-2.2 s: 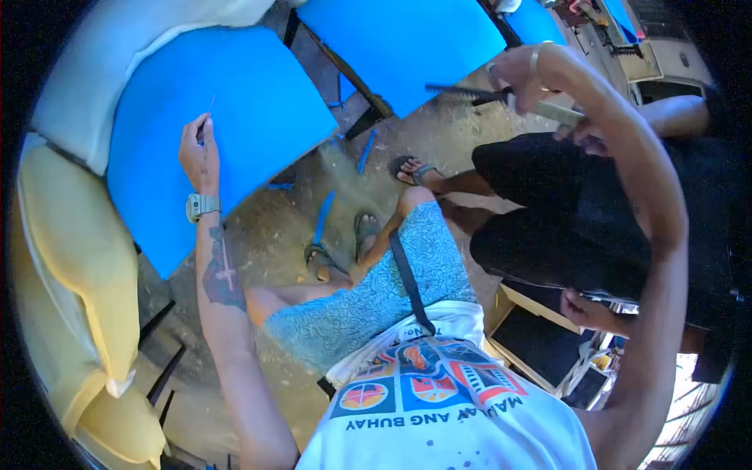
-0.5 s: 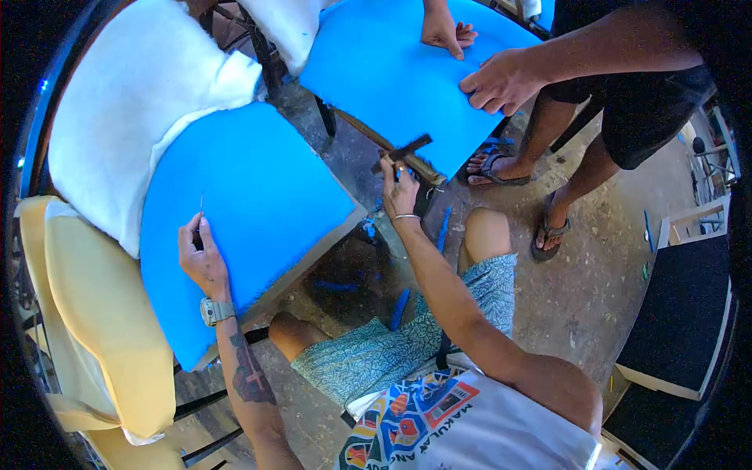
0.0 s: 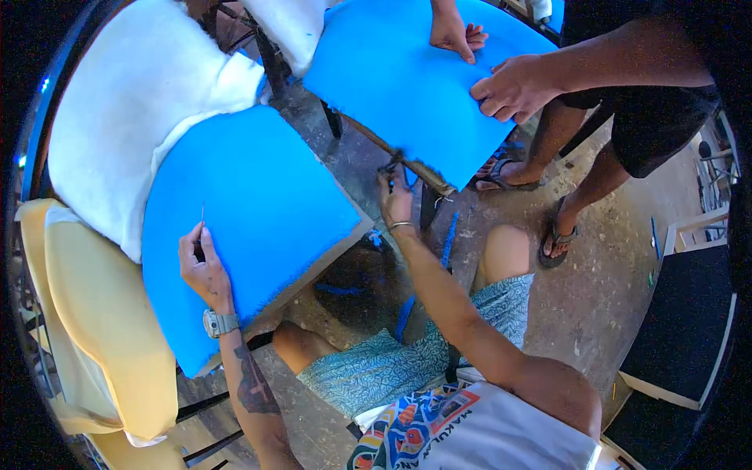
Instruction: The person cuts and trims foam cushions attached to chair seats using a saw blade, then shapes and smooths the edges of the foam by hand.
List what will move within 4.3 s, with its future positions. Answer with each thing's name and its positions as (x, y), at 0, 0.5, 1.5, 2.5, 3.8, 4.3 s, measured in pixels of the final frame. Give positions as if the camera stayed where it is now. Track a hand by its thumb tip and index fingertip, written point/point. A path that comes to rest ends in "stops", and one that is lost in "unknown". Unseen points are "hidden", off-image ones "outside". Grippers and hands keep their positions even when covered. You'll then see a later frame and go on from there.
saw blade with white handle: (396, 164) (395, 187) (375, 192) (366, 180) (338, 154) (350, 153)
thin metal needle: (203, 215) (199, 217) (196, 222) (194, 227) (197, 229) (199, 230)
right hand: (386, 182)/(390, 176) (378, 185)/(382, 184) (366, 182)/(372, 184) (355, 177)/(363, 181) (334, 161)/(341, 161) (333, 160)/(341, 167)

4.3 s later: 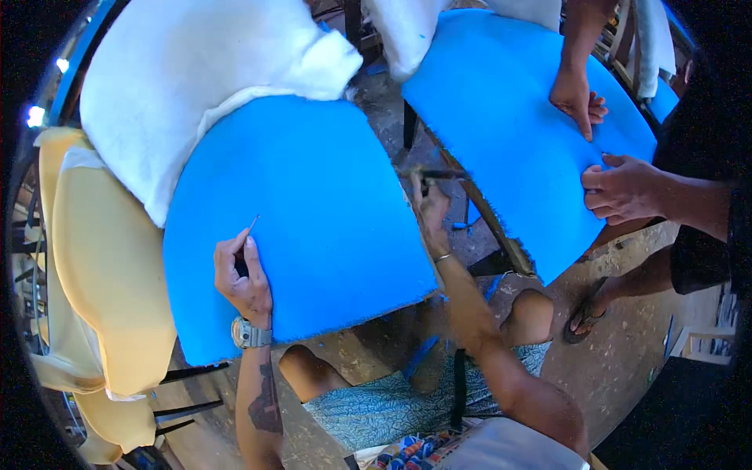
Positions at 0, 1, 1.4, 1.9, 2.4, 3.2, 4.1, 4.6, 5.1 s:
saw blade with white handle: (432, 174) (435, 154) (438, 149) (431, 137) (422, 125) hidden (428, 144) (424, 135) (420, 128)
thin metal needle: (253, 222) (258, 225) (260, 226) (262, 226) (264, 231) hidden (269, 227) stops
right hand: (414, 177)/(418, 185) (412, 153)/(412, 150) (410, 153)/(411, 150) (405, 160)/(407, 156) (410, 165)/(411, 159) (436, 211)/(436, 201) (440, 212)/(441, 198) (434, 201)/(434, 187) (403, 139)/(406, 131)

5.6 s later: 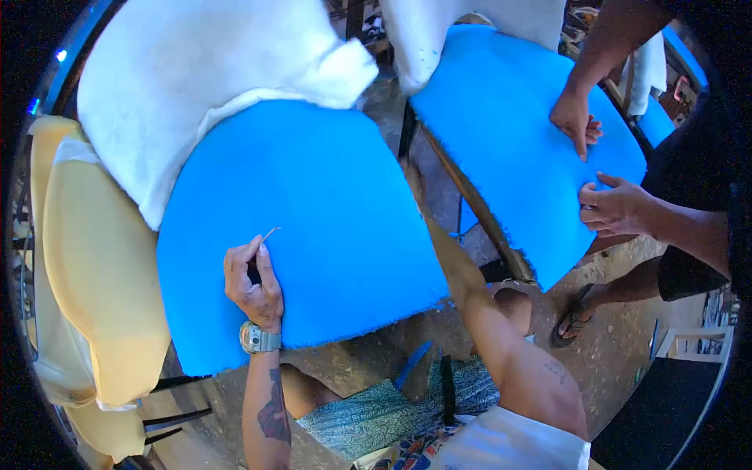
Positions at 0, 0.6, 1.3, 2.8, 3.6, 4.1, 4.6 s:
saw blade with white handle: (422, 158) (423, 178) (444, 213) (442, 185) (438, 225) (504, 249) (523, 222)
thin metal needle: (270, 234) (262, 228) (264, 216) (260, 217) (256, 216) (269, 210) (282, 200)
left hand: (264, 249)/(263, 240) (260, 245)/(259, 235) (257, 236)/(256, 225) (258, 236)/(256, 226) (252, 231)/(250, 222) (263, 233)/(261, 223) (270, 225)/(270, 214)
right hand: (396, 157)/(401, 150) (413, 190)/(417, 187) (436, 213)/(435, 205) (426, 206)/(424, 208) (434, 227)/(434, 222) (493, 291)/(498, 284) (524, 248)/(534, 231)

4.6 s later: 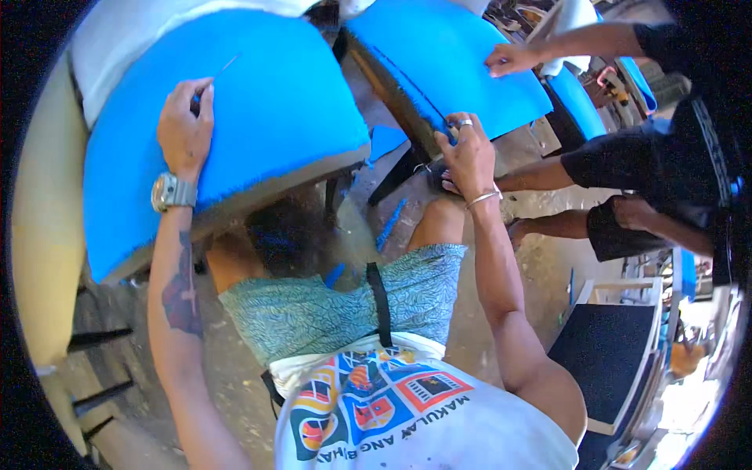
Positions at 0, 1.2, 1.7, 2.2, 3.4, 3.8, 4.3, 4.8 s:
saw blade with white handle: (439, 115) (463, 92) (459, 100) (450, 113) (493, 173) (425, 171) (490, 134) (473, 160)
thin metal needle: (227, 67) hidden hidden (224, 66) (222, 63) (219, 68) (209, 70) (212, 68)
right hand: (440, 138)/(450, 123) (452, 135)/(450, 128) (445, 136)/(444, 130) (448, 137)/(455, 129) (469, 162)/(472, 146) (431, 177)/(437, 137) (459, 117)/(454, 130) (463, 142)/(471, 140)

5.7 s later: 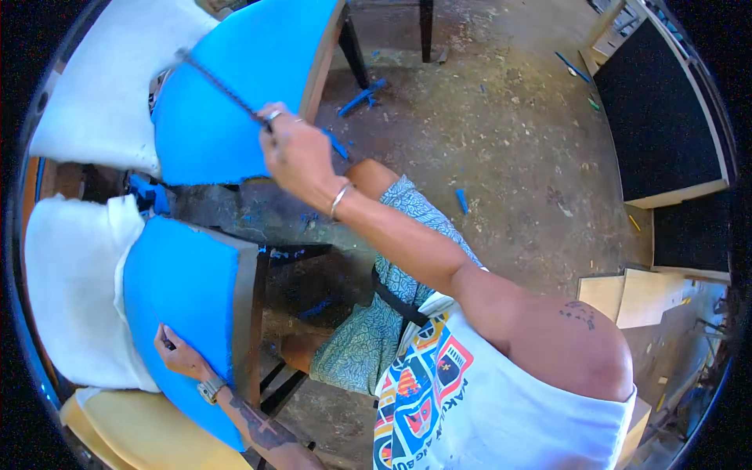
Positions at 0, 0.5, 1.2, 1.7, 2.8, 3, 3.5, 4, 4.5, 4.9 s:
saw blade with white handle: (249, 110) (253, 157) (283, 164) (271, 169) (260, 140) (261, 160) (265, 186) (184, 286) (170, 307) (170, 307)
thin metal needle: (159, 309) (161, 309) (161, 309) (161, 303) hidden hidden hidden (141, 340) (157, 308) (151, 329)
left hand: (164, 329)/(161, 325) (171, 323)/(168, 319) (169, 321)/(167, 318) (170, 319)/(169, 315) (168, 308)/(169, 309) (169, 309)/(169, 310) (167, 307)/(162, 302) (155, 333)/(150, 334) (153, 324)/(155, 322) (134, 331)/(123, 330)
right hand: (267, 136)/(261, 122) (285, 164)/(277, 139) (292, 149)/(264, 145) (292, 144)/(262, 142) (282, 140)/(276, 129) (286, 148)/(273, 138) (300, 163)/(275, 148) (182, 277)/(174, 255) (244, 189)/(225, 163) (266, 175)/(238, 153)

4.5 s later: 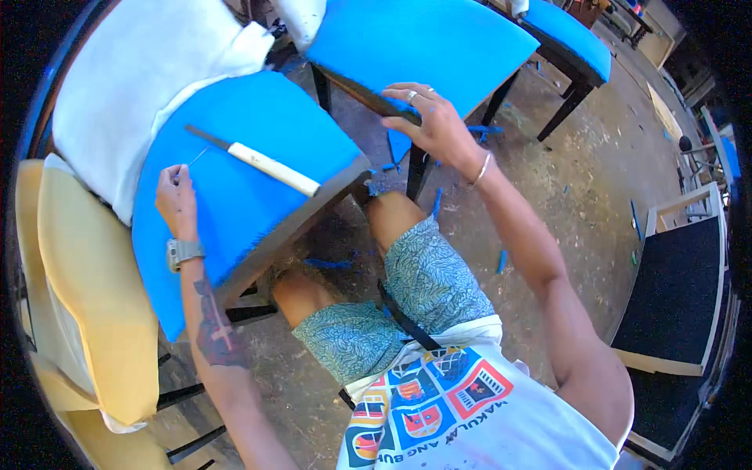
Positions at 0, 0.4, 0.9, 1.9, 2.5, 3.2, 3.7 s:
saw blade with white handle: (253, 157) (253, 157) (253, 157) (258, 154) (305, 112) (298, 121) (292, 112)
thin metal needle: (197, 156) (183, 169) stops
left hand: (181, 167)/(181, 168) (163, 154)/(152, 144) (320, 174)/(298, 147) (273, 179)/(225, 161) (234, 132)/(216, 126) (235, 133)/(220, 126) (235, 135)/(221, 129)
right hand: (391, 124)/(389, 92) (405, 130)/(401, 95) (395, 127)/(392, 99) (257, 175)/(264, 177) (311, 137)/(309, 127) (307, 134)/(301, 136) (296, 132)/(292, 121)

